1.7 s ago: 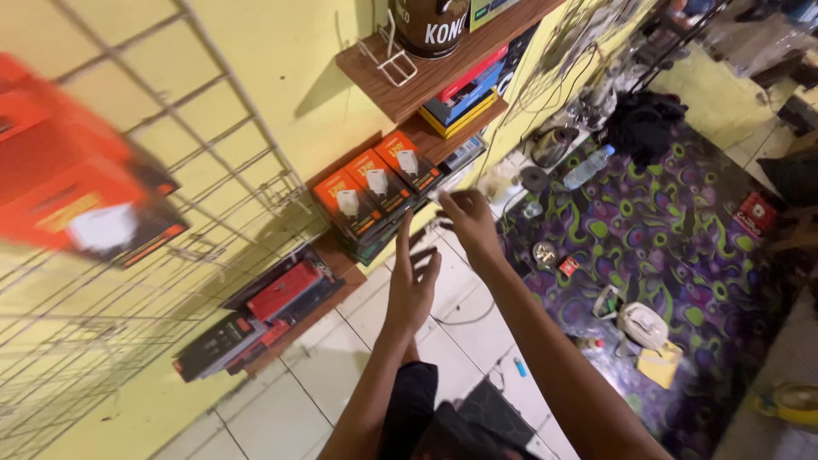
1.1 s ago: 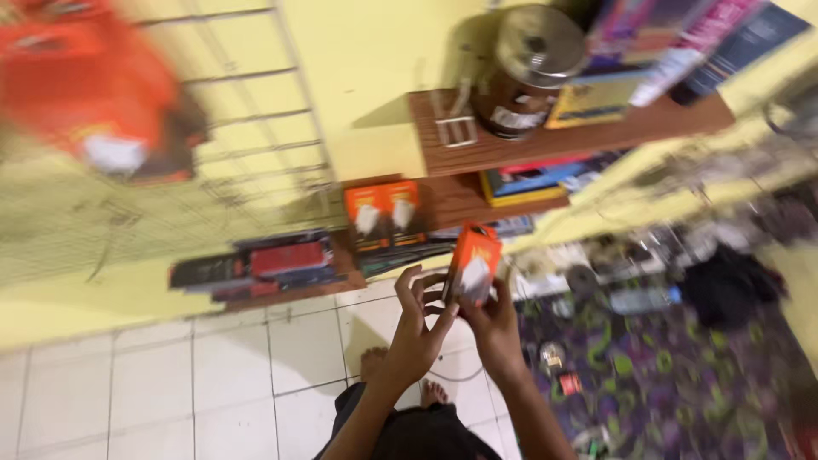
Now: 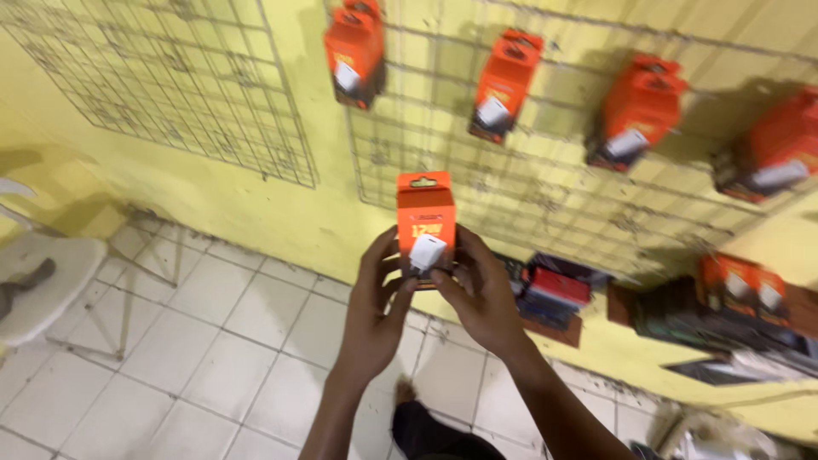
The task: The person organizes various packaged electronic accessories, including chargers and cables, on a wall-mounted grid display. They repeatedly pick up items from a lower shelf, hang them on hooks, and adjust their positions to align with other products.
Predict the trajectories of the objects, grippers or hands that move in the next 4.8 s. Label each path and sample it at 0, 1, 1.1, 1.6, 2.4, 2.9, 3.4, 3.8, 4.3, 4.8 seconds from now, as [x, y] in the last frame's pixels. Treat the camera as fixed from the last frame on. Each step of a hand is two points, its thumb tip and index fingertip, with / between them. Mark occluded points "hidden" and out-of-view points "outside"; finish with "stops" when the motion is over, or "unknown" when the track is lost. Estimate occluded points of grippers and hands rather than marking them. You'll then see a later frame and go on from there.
orange 12W charger box: [426, 230] outside outside outside stops
orange 12W charger box: [768, 294] [768, 294] [768, 294] [768, 294] [768, 294] [768, 294] [750, 323] [685, 308] [455, 316] [373, 148]
left hand: [415, 285]/[396, 231] outside outside outside [654, 388]/[658, 373] [771, 374]/[761, 322] [785, 372]/[767, 307] [721, 360]/[679, 304] [458, 366]/[436, 321] [359, 190]/[336, 135]
right hand: [435, 276]/[444, 226] outside outside [432, 38]/outside [704, 436]/[718, 421] [791, 355]/outside [801, 345]/[810, 332] [730, 343]/[736, 314] [478, 354]/[481, 306] [381, 182]/[392, 129]

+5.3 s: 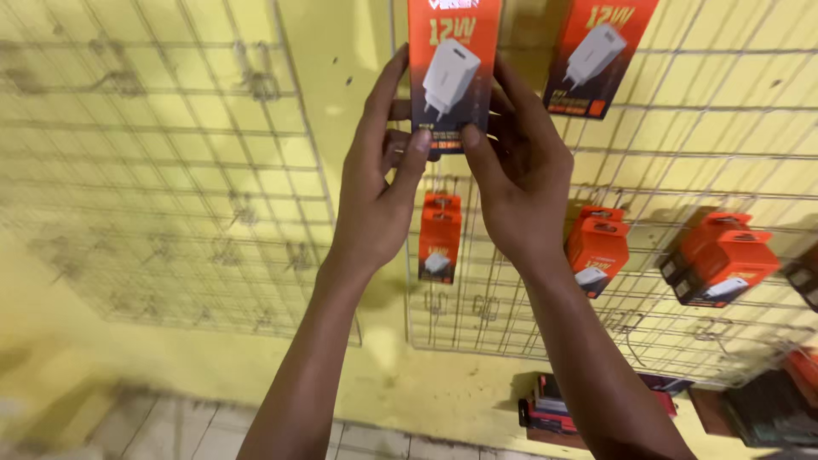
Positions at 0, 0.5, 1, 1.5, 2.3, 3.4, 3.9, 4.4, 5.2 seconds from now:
orange 12W charger box: [454, 70] outside outside outside stops
orange 12W charger box: [805, 371] [805, 371] [805, 371] [805, 371] [805, 371] [813, 434] outside outside outside
left hand: [429, 136]/[400, 58] [424, 32]/outside [439, 29]/outside [432, 130]/[406, 68] outside outside/[802, 424] outside outside outside
right hand: [469, 133]/[499, 62] [467, 30]/outside [484, 34]/outside [491, 151]/[521, 95] outside outside outside outside outside

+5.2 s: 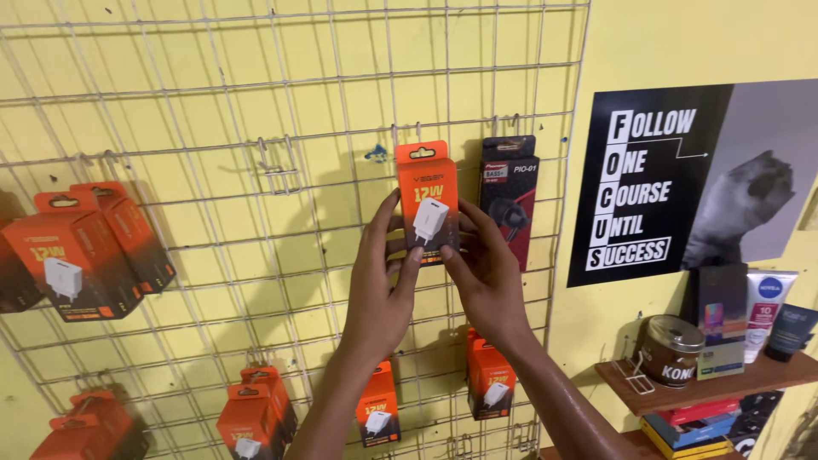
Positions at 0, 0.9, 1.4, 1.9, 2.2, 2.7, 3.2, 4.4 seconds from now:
left hand: [419, 249]/[397, 192] [480, 384]/[453, 345] outside outside outside outside outside outside
right hand: [444, 250]/[457, 203] [554, 420]/[555, 368] outside outside outside outside outside outside

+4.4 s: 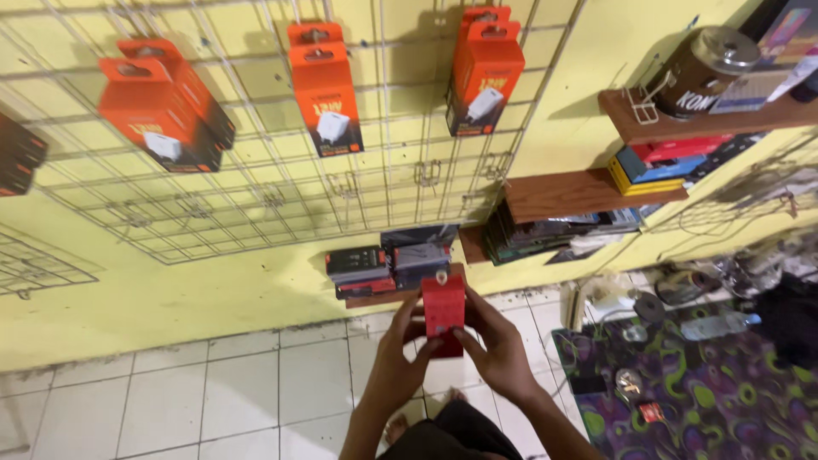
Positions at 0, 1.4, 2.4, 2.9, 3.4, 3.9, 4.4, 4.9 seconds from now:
red cable box: [444, 313] [487, 201] [480, 198] stops
black cable box: [355, 259] [355, 259] [355, 259] [350, 265] [379, 300] [413, 289] [426, 238] [418, 224]
left hand: [441, 342]/[418, 289] [484, 219]/[468, 190] [347, 297]/[322, 284] [335, 290]/[314, 270] [359, 341]/[342, 319] [407, 302]/[394, 265] [416, 247]/[411, 211] [412, 233]/[403, 196]
right hand: [457, 335]/[464, 286] [502, 273]/[502, 245] [390, 285]/[394, 272] [368, 285]/[381, 268] [394, 302]/[410, 284] [425, 291]/[425, 268] [433, 232]/[433, 209] [427, 216]/[426, 194]

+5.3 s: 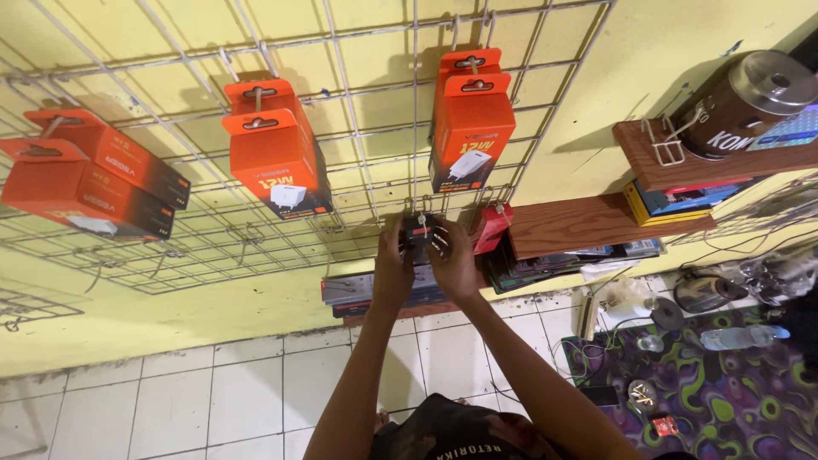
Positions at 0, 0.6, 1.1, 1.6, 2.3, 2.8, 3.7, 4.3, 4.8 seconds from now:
grey cable box: [348, 289] [348, 289] [348, 289] [368, 329] [503, 293] [501, 255] [487, 250] stops
grey cable box: hidden hidden hidden [354, 298] [354, 298] [354, 298] [354, 298] [363, 290] [403, 349]
left hand: [411, 249]/[399, 215] [345, 354]/[335, 335] [329, 333]/[312, 308] [358, 396]/[344, 356] [484, 319]/[498, 268] [498, 275]/[493, 232] [356, 334]/[349, 306] [351, 306]/[349, 286] [388, 355]/[395, 332]
right hand: [427, 246]/[435, 218] [396, 341]/[399, 319] [361, 326]/[381, 300] [389, 335]/[405, 321] [519, 294]/[531, 269] [519, 247]/[525, 225] [445, 337]/[447, 318] [388, 354]/[390, 337] [402, 345]/[425, 302]

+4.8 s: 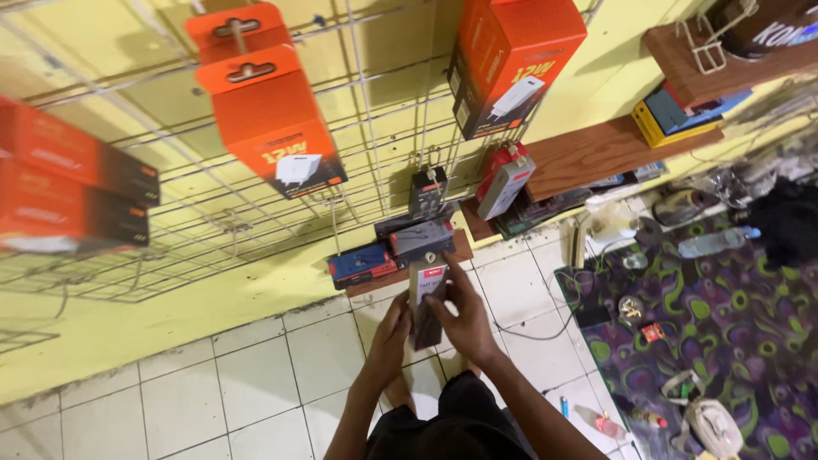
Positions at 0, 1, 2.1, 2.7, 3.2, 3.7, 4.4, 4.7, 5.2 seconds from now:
grey cable box: [427, 304] [427, 205] [416, 212] stops
grey cable box: [422, 236] [422, 236] [422, 236] [403, 249] [404, 313] [407, 331] stops
blue cable box: hidden hidden hidden hidden [412, 246] [412, 246] [407, 302] [398, 323] [353, 286]
left hand: [411, 313]/[413, 288] [422, 220]/[405, 181] [379, 263]/[355, 238] [392, 277]/[363, 252] [406, 318]/[384, 299] [385, 299]/[365, 274] [407, 368]/[383, 335] [387, 354]/[353, 325] [342, 316]/[314, 275]
right hand: [429, 301]/[447, 252] [431, 208]/[445, 164] [416, 259]/[429, 237] [420, 259]/[436, 231] [402, 317]/[404, 297] [429, 272]/[442, 252] [420, 298]/[433, 280] [404, 326]/[401, 290] [356, 296]/[354, 250]

